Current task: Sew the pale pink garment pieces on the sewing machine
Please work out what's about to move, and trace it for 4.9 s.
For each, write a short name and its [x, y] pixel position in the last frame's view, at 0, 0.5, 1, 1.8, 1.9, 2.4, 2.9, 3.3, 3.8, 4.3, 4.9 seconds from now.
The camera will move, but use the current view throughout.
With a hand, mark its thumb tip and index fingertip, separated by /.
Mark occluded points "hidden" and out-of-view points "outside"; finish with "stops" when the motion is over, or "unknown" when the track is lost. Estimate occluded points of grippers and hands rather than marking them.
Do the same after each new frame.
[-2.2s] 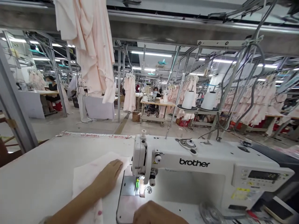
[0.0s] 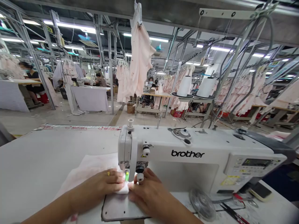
pale pink garment: [89, 174] [89, 174] [91, 174] [87, 169] [87, 169] [76, 183] [72, 189] [74, 191] [72, 188] [76, 187] [83, 183]
left hand: [118, 190]/[129, 195] [117, 191]/[131, 194] [114, 193]/[130, 191] [113, 178]/[128, 179] [112, 177]/[127, 179] [108, 168]/[112, 166] [115, 195]/[114, 193] [114, 206]/[128, 196] [111, 194]/[130, 185] [110, 194]/[129, 190] [118, 187]/[128, 187]
right hand: [131, 198]/[133, 194] [131, 198]/[130, 196] [128, 203]/[130, 198] [129, 197]/[130, 189] [130, 196]/[130, 189] [129, 203]/[131, 198] [121, 223]/[128, 206] [123, 220]/[128, 205] [124, 207]/[129, 199] [126, 205]/[132, 204] [129, 200]/[131, 194]

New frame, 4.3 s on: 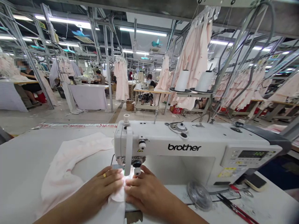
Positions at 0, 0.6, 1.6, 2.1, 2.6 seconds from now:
pale pink garment: [75, 184] [82, 179] [80, 180] [65, 193] [73, 208]
left hand: [109, 189]/[128, 185] [117, 182]/[127, 182] [113, 180]/[128, 173] unknown
right hand: [125, 199]/[131, 198] [127, 194]/[130, 189] [128, 191]/[132, 186] [115, 223]/[112, 203] outside/[117, 213]

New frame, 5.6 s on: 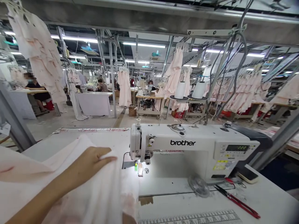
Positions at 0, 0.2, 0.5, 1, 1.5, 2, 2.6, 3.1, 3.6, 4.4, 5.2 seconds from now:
pale pink garment: [86, 190] [87, 185] [88, 186] [87, 172] [91, 168] [91, 168] [91, 171] [89, 171] [91, 170] stops
left hand: [113, 155]/[101, 163] [105, 137]/[98, 144] [109, 156]/[112, 155] [126, 171]/[126, 170] [130, 172]/[128, 174] [132, 175]/[130, 181] [129, 174]/[130, 175] [130, 168]/[132, 172] [130, 168]/[132, 172] [123, 180]/[126, 188] [134, 198]/[137, 200]

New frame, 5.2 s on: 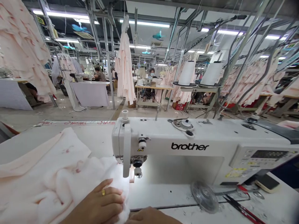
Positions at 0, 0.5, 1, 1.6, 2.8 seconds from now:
pale pink garment: [63, 180] [60, 180] [63, 178] [62, 174] [60, 175]
left hand: [119, 212]/[123, 214] [114, 209]/[125, 189] unknown

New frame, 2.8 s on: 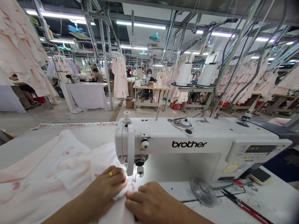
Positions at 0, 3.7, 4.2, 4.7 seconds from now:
pale pink garment: [63, 177] hidden hidden outside

